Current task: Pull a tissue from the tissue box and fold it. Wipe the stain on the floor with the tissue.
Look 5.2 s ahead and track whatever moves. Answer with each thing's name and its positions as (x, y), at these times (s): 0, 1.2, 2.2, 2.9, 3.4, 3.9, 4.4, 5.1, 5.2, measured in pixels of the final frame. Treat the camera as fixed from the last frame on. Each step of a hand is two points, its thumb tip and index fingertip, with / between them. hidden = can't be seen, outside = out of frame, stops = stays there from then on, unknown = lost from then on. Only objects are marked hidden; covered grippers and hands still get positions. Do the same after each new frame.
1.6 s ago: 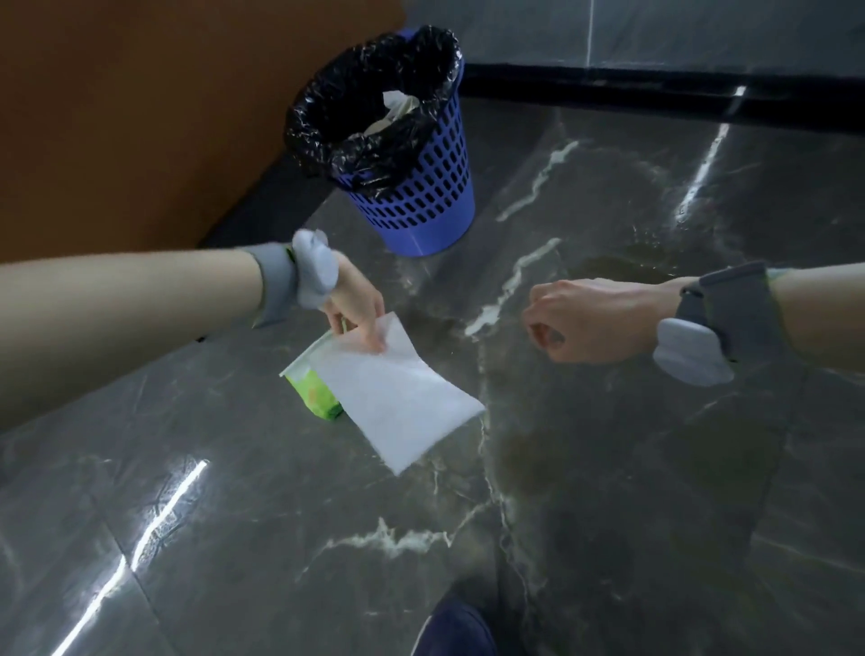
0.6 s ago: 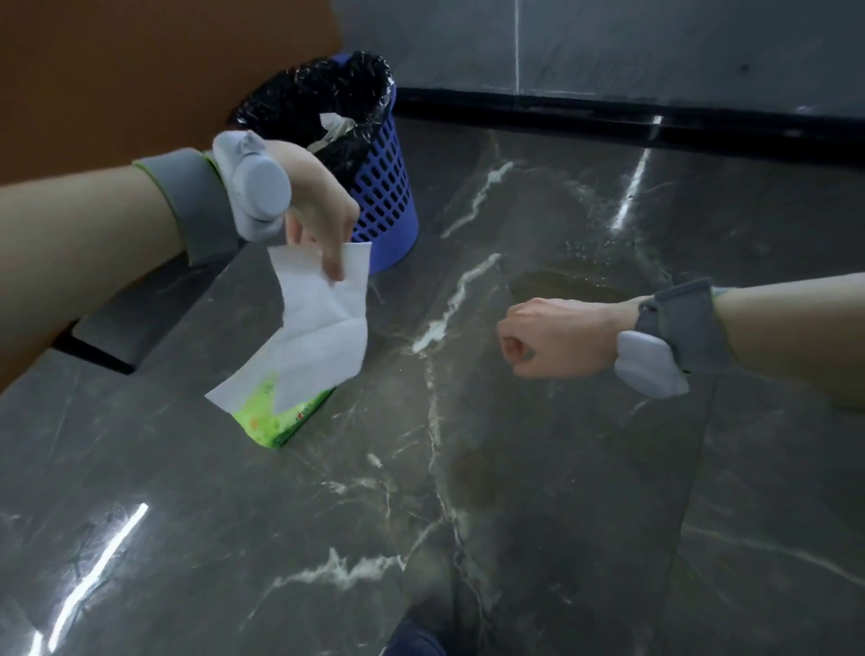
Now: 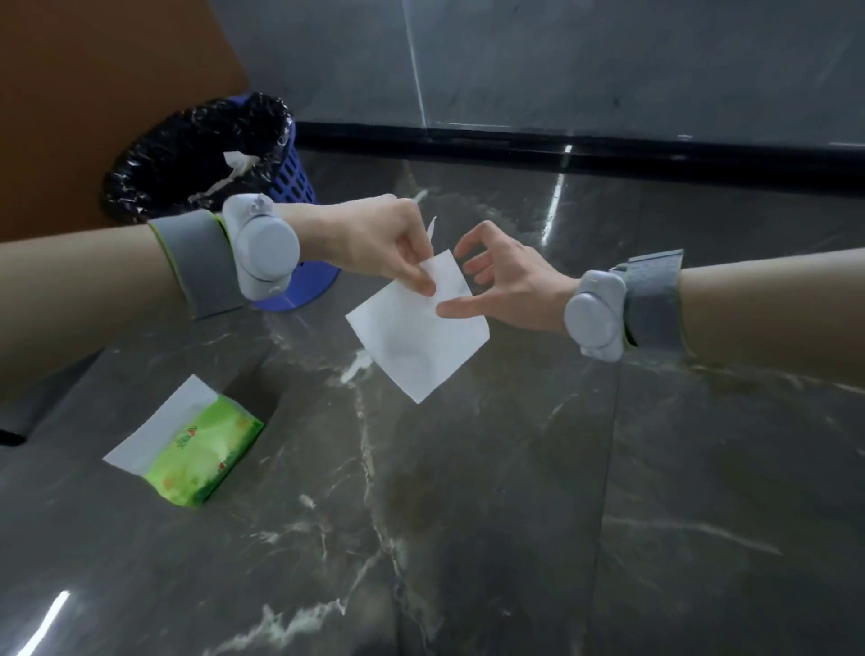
white paper tissue: (416, 329) (448, 313) (457, 315) (564, 214) (529, 202) (522, 227) (437, 267) (422, 358) (425, 359)
left hand: (432, 290)/(429, 295) (460, 241)/(449, 272) (448, 264)/(443, 244) (391, 277)/(374, 285) (374, 311)/(362, 278) (373, 323)/(361, 283) (372, 317)/(362, 281) (356, 312)/(363, 275) (361, 310)/(367, 276)
right hand: (432, 310)/(456, 254) (455, 301)/(458, 302) (459, 308)/(466, 299) (584, 173)/(574, 214) (532, 249)/(519, 204) (525, 252)/(503, 233) (439, 288)/(419, 288) (458, 382)/(420, 387) (463, 381)/(422, 384)

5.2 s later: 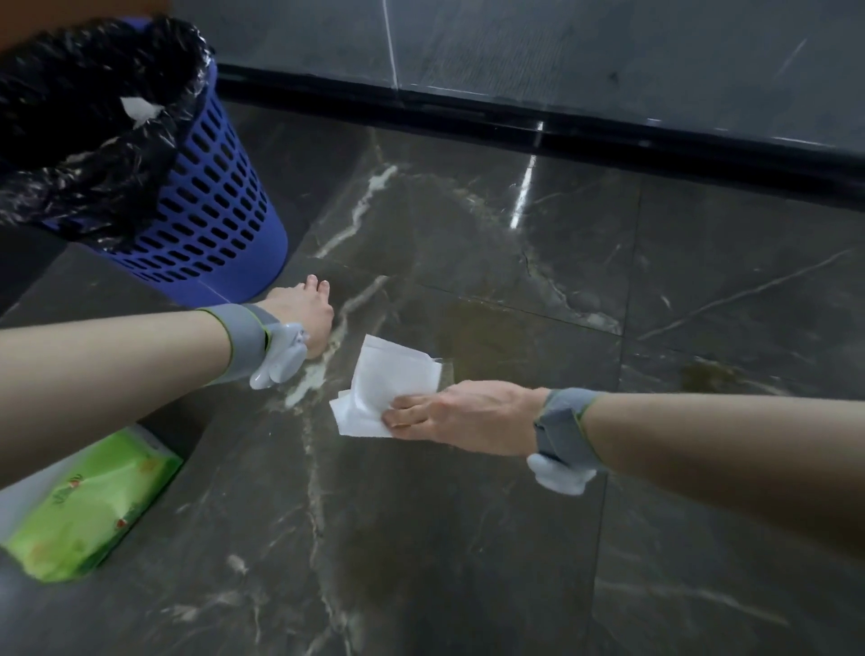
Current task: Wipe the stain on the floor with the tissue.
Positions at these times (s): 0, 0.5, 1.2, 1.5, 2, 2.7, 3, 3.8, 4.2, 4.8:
white paper tissue: (387, 385) (498, 252) (542, 282) (479, 363) (480, 406) (462, 352) (476, 348) (477, 334) (465, 354) (486, 392)
left hand: (309, 316)/(317, 273) (344, 320)/(312, 276) (345, 315)/(316, 274) (375, 333)/(349, 319) (462, 433)/(458, 418) (442, 348)/(462, 343) (466, 336)/(480, 332) (356, 344)/(337, 300) (360, 329)/(348, 302) (347, 370)/(323, 363)
right hand: (434, 414)/(383, 417) (516, 290)/(481, 281) (538, 332)/(527, 334) (519, 392)/(486, 399) (515, 370)/(487, 350) (489, 340)/(482, 327) (477, 339)/(484, 340) (470, 382)/(452, 328) (465, 425)/(438, 361) (513, 449)/(470, 390)

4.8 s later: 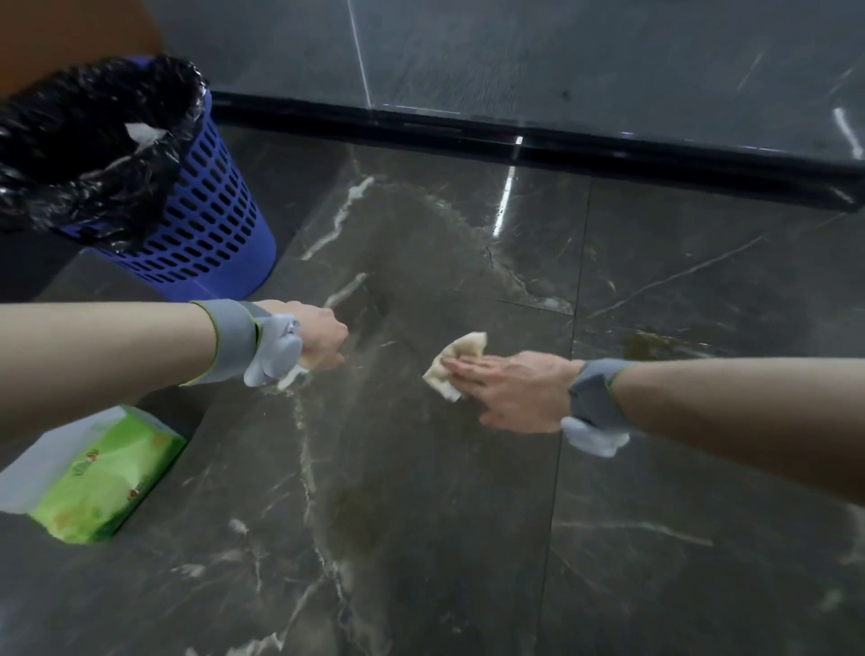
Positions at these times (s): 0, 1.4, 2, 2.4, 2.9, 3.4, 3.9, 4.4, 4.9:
white paper tissue: (456, 364) (456, 377) (447, 251) (396, 238) (370, 235) (419, 201) (636, 211) (523, 228) (427, 283)
left hand: (335, 351)/(314, 348) (375, 337)/(365, 287) (384, 336)/(358, 292) (382, 335)/(360, 293) (383, 340)/(366, 297) (379, 338)/(358, 297) (380, 337)/(358, 296) (383, 336)/(358, 295) (399, 296)/(383, 270)
right hand: (480, 411)/(442, 364) (442, 434)/(436, 370) (416, 294)/(431, 250) (362, 269)/(383, 233) (338, 272)/(367, 235) (411, 232)/(425, 196) (601, 232)/(635, 202) (500, 260)/(533, 224) (481, 257)/(473, 224)

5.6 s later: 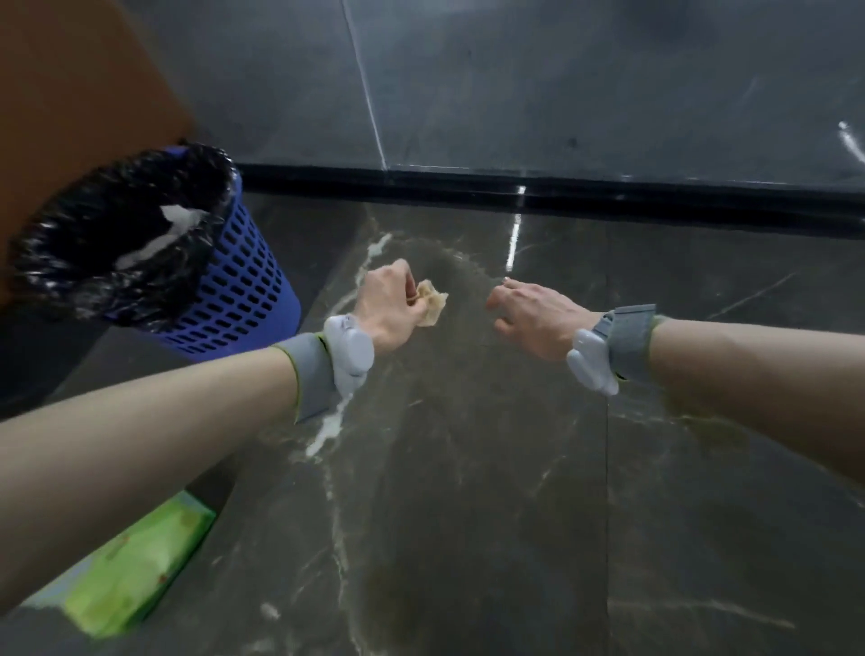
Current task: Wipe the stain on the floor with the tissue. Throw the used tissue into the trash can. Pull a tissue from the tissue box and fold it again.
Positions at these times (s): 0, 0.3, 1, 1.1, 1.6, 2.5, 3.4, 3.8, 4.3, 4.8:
white paper tissue: (430, 304) (268, 173) (125, 254) (125, 254) (125, 254) (125, 254) hidden hidden hidden hidden
white paper tissue: hidden hidden hidden hidden (31, 535) (131, 584) (323, 420) (403, 384) (386, 429) (356, 387)
left hand: (421, 294)/(408, 294) (273, 169)/(252, 176) (193, 466)/(184, 439) (162, 486)/(148, 439) outside/(6, 503) (93, 532)/(66, 527) (314, 415)/(339, 349) (370, 397)/(359, 301) (384, 405)/(376, 414) (314, 403)/(328, 386)
right hand: (498, 318)/(496, 313) (426, 332)/(457, 338) (357, 378)/(383, 371) (361, 384)/(386, 378) (315, 445)/(344, 431) (382, 450)/(413, 439) (386, 425)/(382, 370) (408, 396)/(432, 392) (427, 400)/(432, 407) (482, 424)/(442, 388)

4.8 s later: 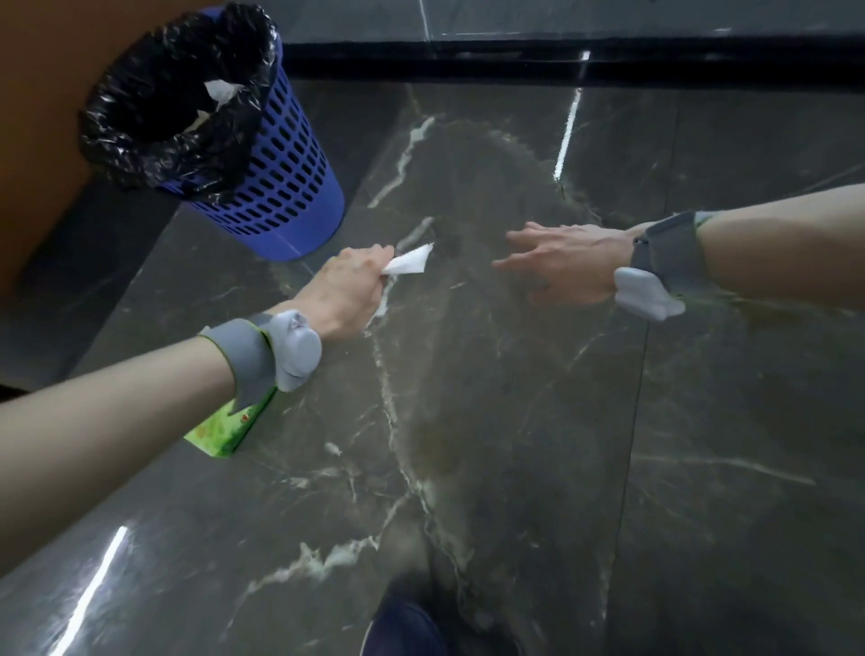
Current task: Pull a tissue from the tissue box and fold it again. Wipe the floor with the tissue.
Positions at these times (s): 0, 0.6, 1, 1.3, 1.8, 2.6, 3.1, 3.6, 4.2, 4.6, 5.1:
white paper tissue: (408, 261) (433, 360) (438, 383) (439, 384) (438, 400) (462, 446) (451, 437) (448, 428) (449, 457) (325, 408) (390, 337)
left hand: (371, 273)/(382, 261) (439, 393)/(447, 352) (445, 427)/(453, 382) (439, 402)/(443, 365) (430, 393)/(415, 395) (456, 440)/(442, 445) (464, 456)/(439, 401) (465, 461)/(458, 408) (435, 486)/(472, 459) (312, 450)/(340, 397) (387, 375)/(402, 323)
right hand: (529, 294)/(491, 262) (497, 315)/(464, 279) (499, 313)/(467, 282) (510, 313)/(475, 280) stops

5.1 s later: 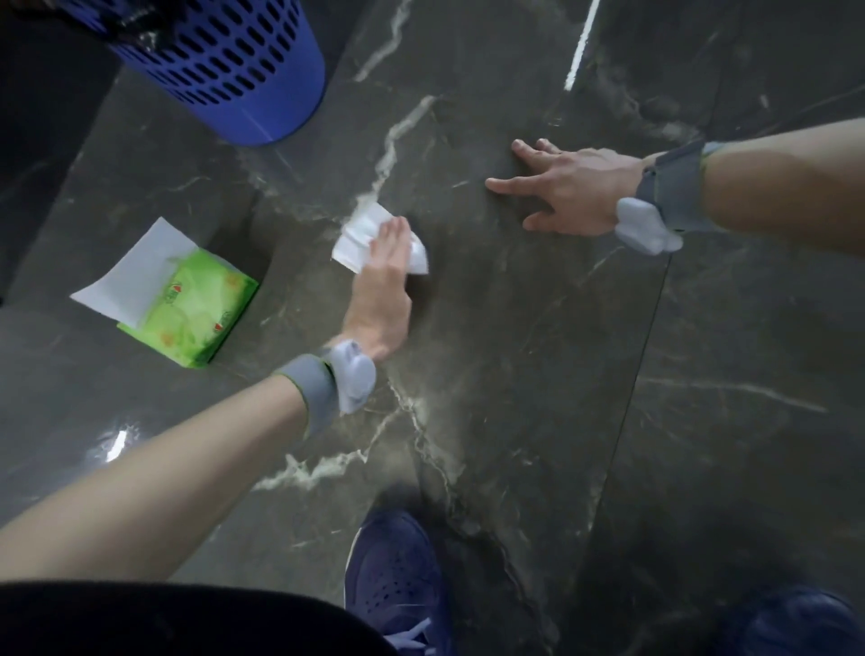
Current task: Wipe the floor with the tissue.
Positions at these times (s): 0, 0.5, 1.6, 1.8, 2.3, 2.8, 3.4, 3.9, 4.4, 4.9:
white paper tissue: (378, 241) (440, 314) (615, 46) (567, 169) (536, 203) (537, 202) (538, 199) (661, 292) (618, 309) (447, 206)
left hand: (375, 284)/(393, 224) (423, 352)/(470, 315) (564, 52)/(595, 39) (560, 206)/(598, 158) (507, 250)/(566, 189) (516, 248)/(564, 192) (525, 257)/(568, 193) (630, 340)/(693, 309) (578, 342)/(631, 336) (426, 273)/(465, 213)
right hand: (516, 220)/(479, 174) (517, 221)/(478, 176) outside/(834, 57) outside (826, 194)/(808, 114) (700, 179)/(667, 123) (696, 169)/(665, 123) (700, 162)/(664, 122) stops

